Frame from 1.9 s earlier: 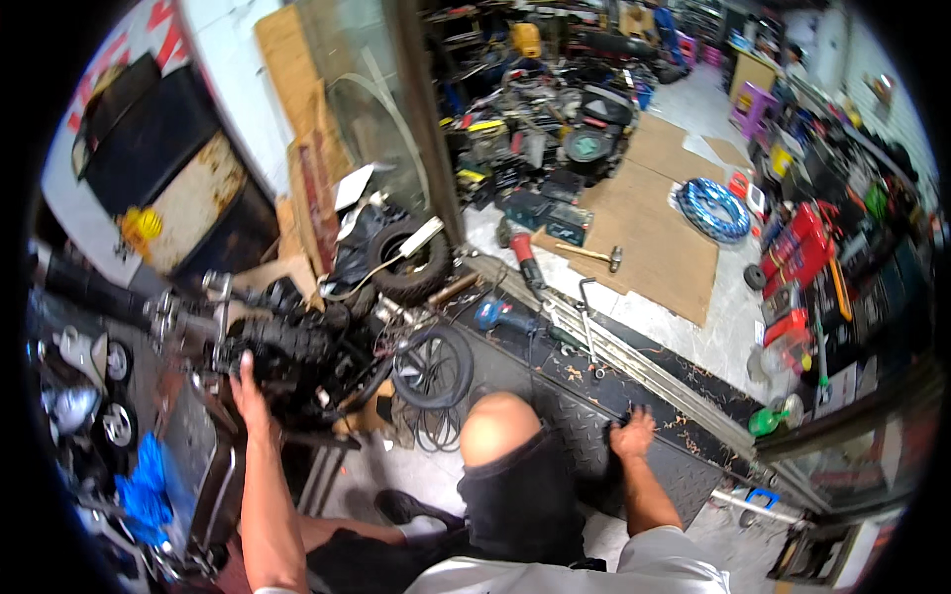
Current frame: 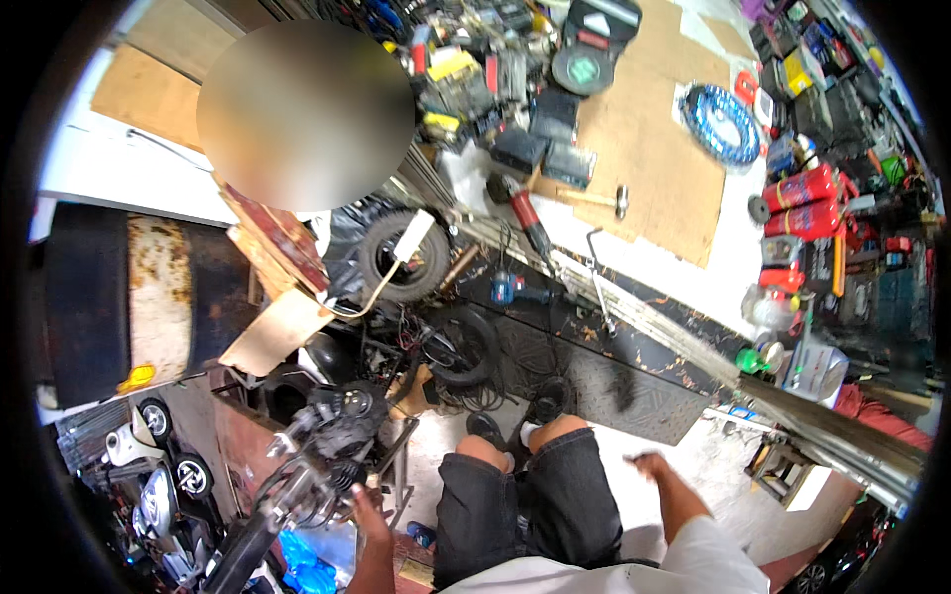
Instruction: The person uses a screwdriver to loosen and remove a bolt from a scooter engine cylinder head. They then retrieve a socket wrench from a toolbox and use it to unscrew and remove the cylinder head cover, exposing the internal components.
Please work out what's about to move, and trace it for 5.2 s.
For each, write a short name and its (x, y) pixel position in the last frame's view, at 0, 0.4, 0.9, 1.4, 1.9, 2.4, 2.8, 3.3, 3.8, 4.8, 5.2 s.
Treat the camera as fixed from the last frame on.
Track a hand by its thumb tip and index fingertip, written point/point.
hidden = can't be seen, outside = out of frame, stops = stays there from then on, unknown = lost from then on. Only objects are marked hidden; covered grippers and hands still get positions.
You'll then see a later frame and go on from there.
small metal hand tool: hidden hidden hidden hidden (631, 26) outside outside hidden hidden hidden hidden
left hand: (344, 477)/(356, 475) (414, 479)/(406, 494) (473, 497)/(478, 509) (498, 83)/(484, 107) (456, 75)/(401, 81) outside unknown
right hand: (615, 459)/(613, 454) (699, 517)/(692, 526) (806, 299)/(799, 304) (785, 99)/(774, 113) (614, 14)/(601, 28) outside outside outside outside outside outside

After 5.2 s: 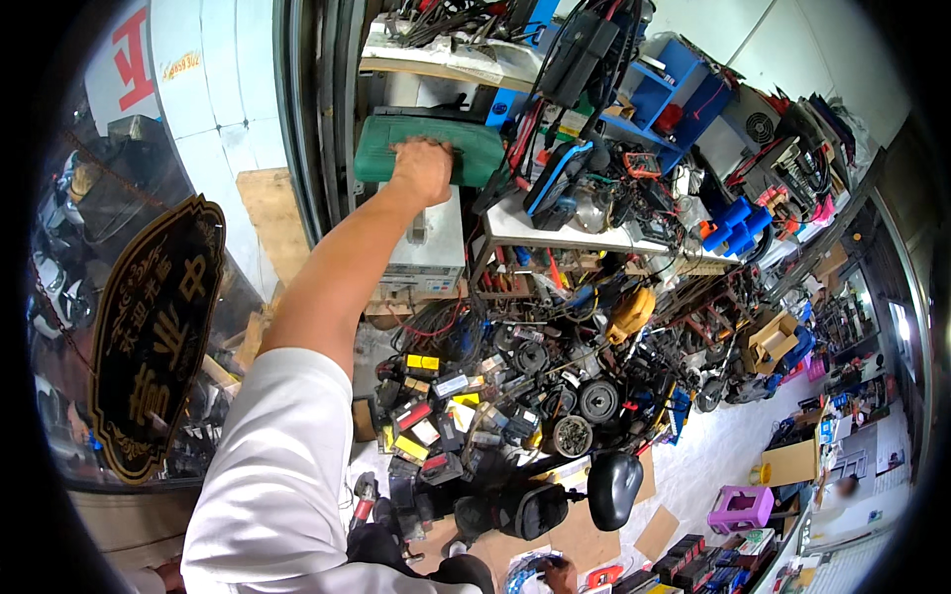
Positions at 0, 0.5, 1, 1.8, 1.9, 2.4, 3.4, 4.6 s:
green plastic socket set case: (429, 150) (449, 147) (448, 148) (445, 145) (440, 145) (439, 146) (436, 135) (509, 219)
left hand: (436, 183)/(436, 152) (432, 141)/(405, 138) (417, 163)/(408, 140) (420, 163)/(404, 140) (418, 163)/(402, 138) (418, 165)/(402, 142) (425, 167)/(396, 121) (485, 571)/(483, 568)
right hand: (540, 557)/(538, 561) (450, 300)/(467, 272) (490, 165)/(481, 146) (490, 181)/(485, 169) (483, 179)/(483, 167) (476, 161)/(483, 153) (424, 138)/(435, 139) (505, 569)/(509, 555)

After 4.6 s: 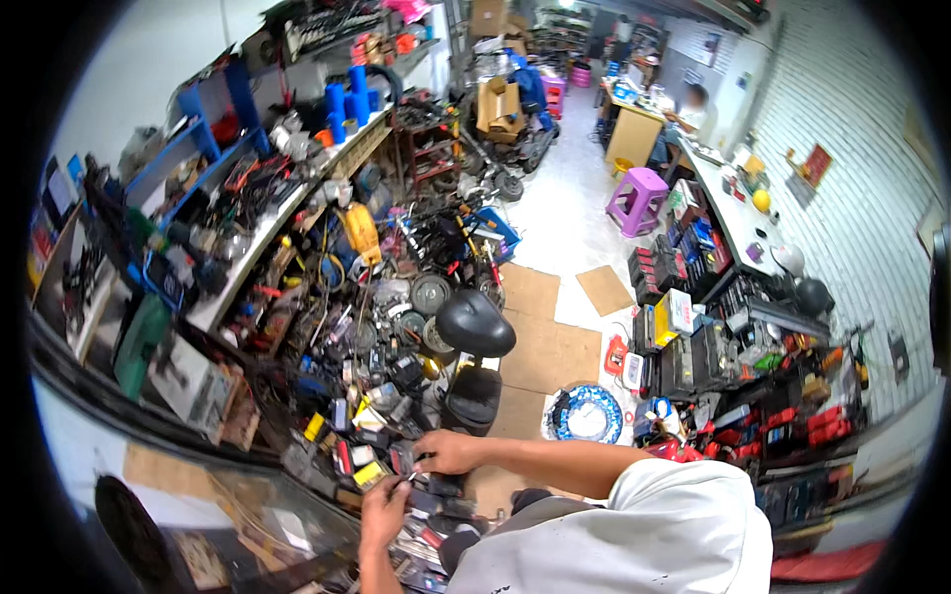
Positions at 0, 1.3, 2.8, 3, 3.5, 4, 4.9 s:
small chrome socket wrench with bit: (415, 469) outside outside outside outside outside outside
left hand: (408, 486)/(411, 486) outside outside outside outside outside outside
right hand: (416, 470)/(416, 459) outside outside outside outside outside outside

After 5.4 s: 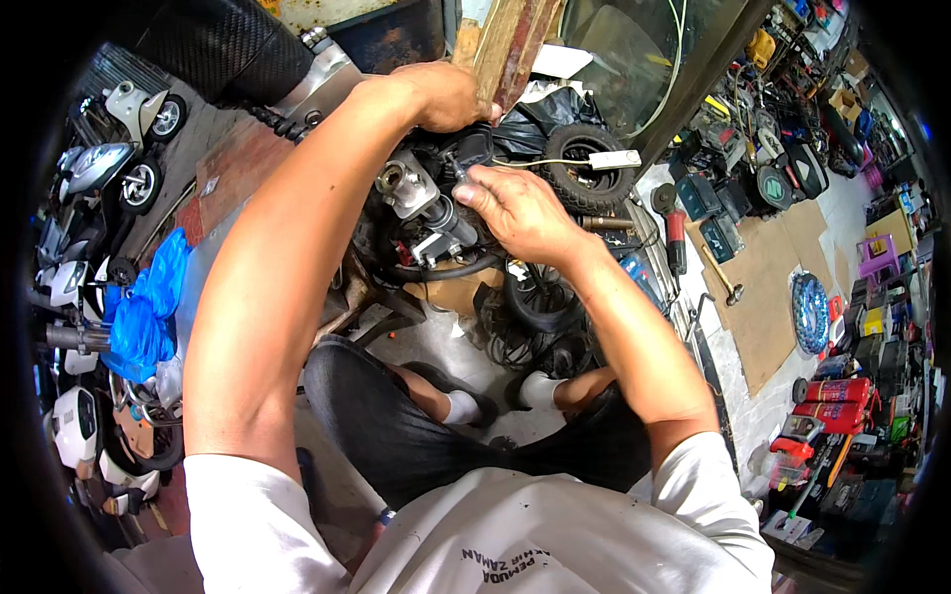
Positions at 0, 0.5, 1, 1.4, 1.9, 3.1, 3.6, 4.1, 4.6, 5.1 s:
small chrome socket wrench with bit: (459, 175) (431, 197) (402, 221) (465, 249) (483, 126) (431, 150) (420, 166) (433, 161) stops
round black finned housing: (467, 146) (452, 154) (436, 163) (415, 187) (447, 172) (419, 204) (421, 206) (421, 206) (420, 209) (426, 212)
carbon scooter steering column with metal fork: (309, 77) (317, 74) (325, 75) (311, 94) (311, 94) (295, 92) stops
left hand: (498, 115)/(456, 104) (493, 155)/(468, 132) (503, 105)/(484, 107) (365, 240)/(387, 250) (468, 193)/(437, 189) (424, 219)/(409, 196) (418, 223)/(401, 194) (420, 223)/(403, 198) (415, 227)/(405, 204) (386, 207)/(422, 199)
right hand: (457, 192)/(472, 189) (465, 228)/(473, 225) (417, 256)/(416, 244) (478, 247)/(463, 236) (489, 130)/(483, 118) (430, 152)/(433, 178) (425, 157)/(426, 184) (427, 151)/(440, 176) (423, 176)/(431, 165) (437, 170)/(429, 162)

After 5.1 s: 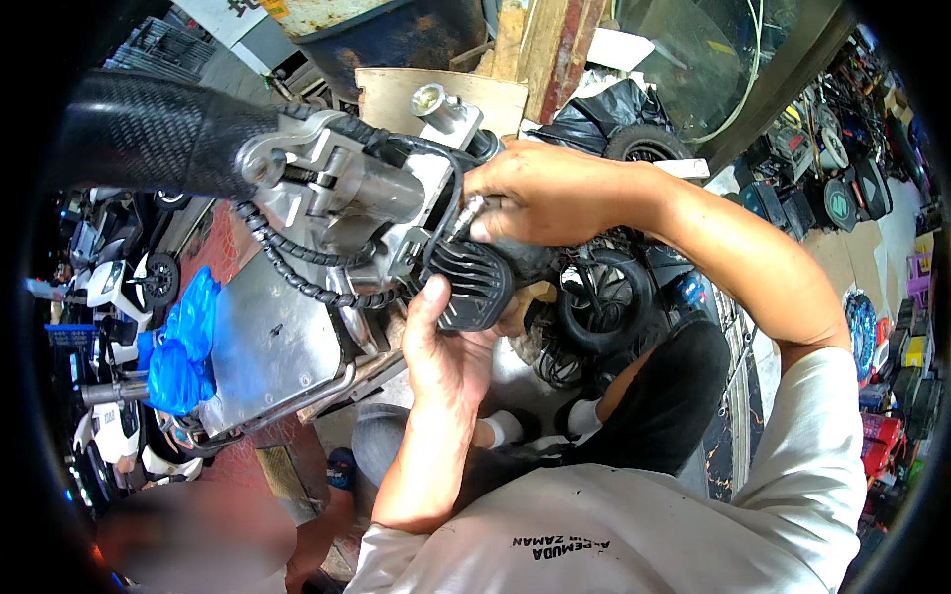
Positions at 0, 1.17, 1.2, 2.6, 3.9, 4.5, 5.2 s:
small chrome socket wrench with bit: (471, 212) (473, 199) (471, 201) hidden hidden (564, 245) (534, 260)
round black finned housing: (471, 284) (484, 275) (483, 273) (519, 232) (491, 256) (465, 264) (446, 294)
carbon scooter steering column with metal fork: (279, 157) (279, 157) (279, 157) (279, 157) (279, 157) (295, 181) (283, 166)
left hand: (424, 280)/(468, 253) (468, 276)/(497, 245) (469, 275)/(497, 246) (454, 266)/(490, 241) (424, 269)/(476, 245) (396, 250)/(455, 218) (376, 272)/(434, 249)
right hand: (483, 230)/(474, 213) (474, 212)/(505, 222) (474, 212)/(505, 224) (560, 124)/(541, 146) (428, 251)/(469, 249) (562, 226)/(550, 221) (552, 259)/(537, 248)

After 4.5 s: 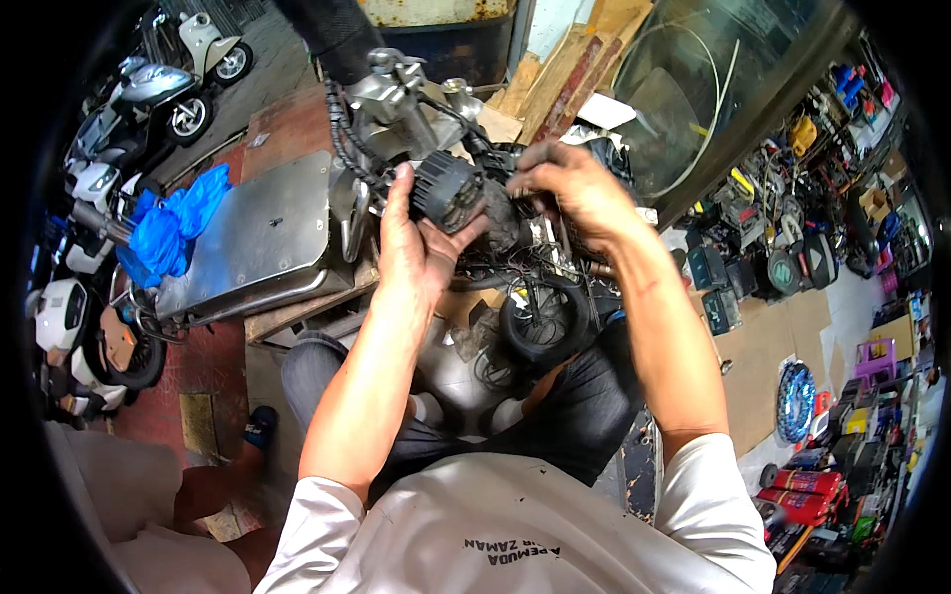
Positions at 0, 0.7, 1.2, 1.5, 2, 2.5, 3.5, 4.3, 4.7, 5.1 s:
small chrome socket wrench with bit: (520, 190) (495, 205) (455, 172) (457, 170) (459, 166) (476, 167) (462, 174) (455, 176) stops
round black finned housing: (447, 192) (422, 206) (413, 217) (418, 213) (427, 204) (441, 199) (417, 217) (410, 223) (415, 219) (420, 214)
left hand: (407, 161)/(449, 162) (387, 171)/(427, 180) (373, 192)/(411, 195) (386, 192)/(415, 196) (403, 183)/(433, 189) (421, 190)/(451, 188) (358, 210)/(424, 187) (346, 220)/(415, 192) (353, 214)/(418, 187) (357, 212)/(423, 184)
right hand: (521, 173)/(514, 175) (509, 205)/(500, 199) (470, 179)/(463, 173) (465, 186)/(462, 178) (461, 174)/(462, 180) (467, 158)/(478, 186) (479, 174)/(471, 176) (475, 178)/(464, 168) (483, 174)/(468, 173) (482, 173)/(473, 175)

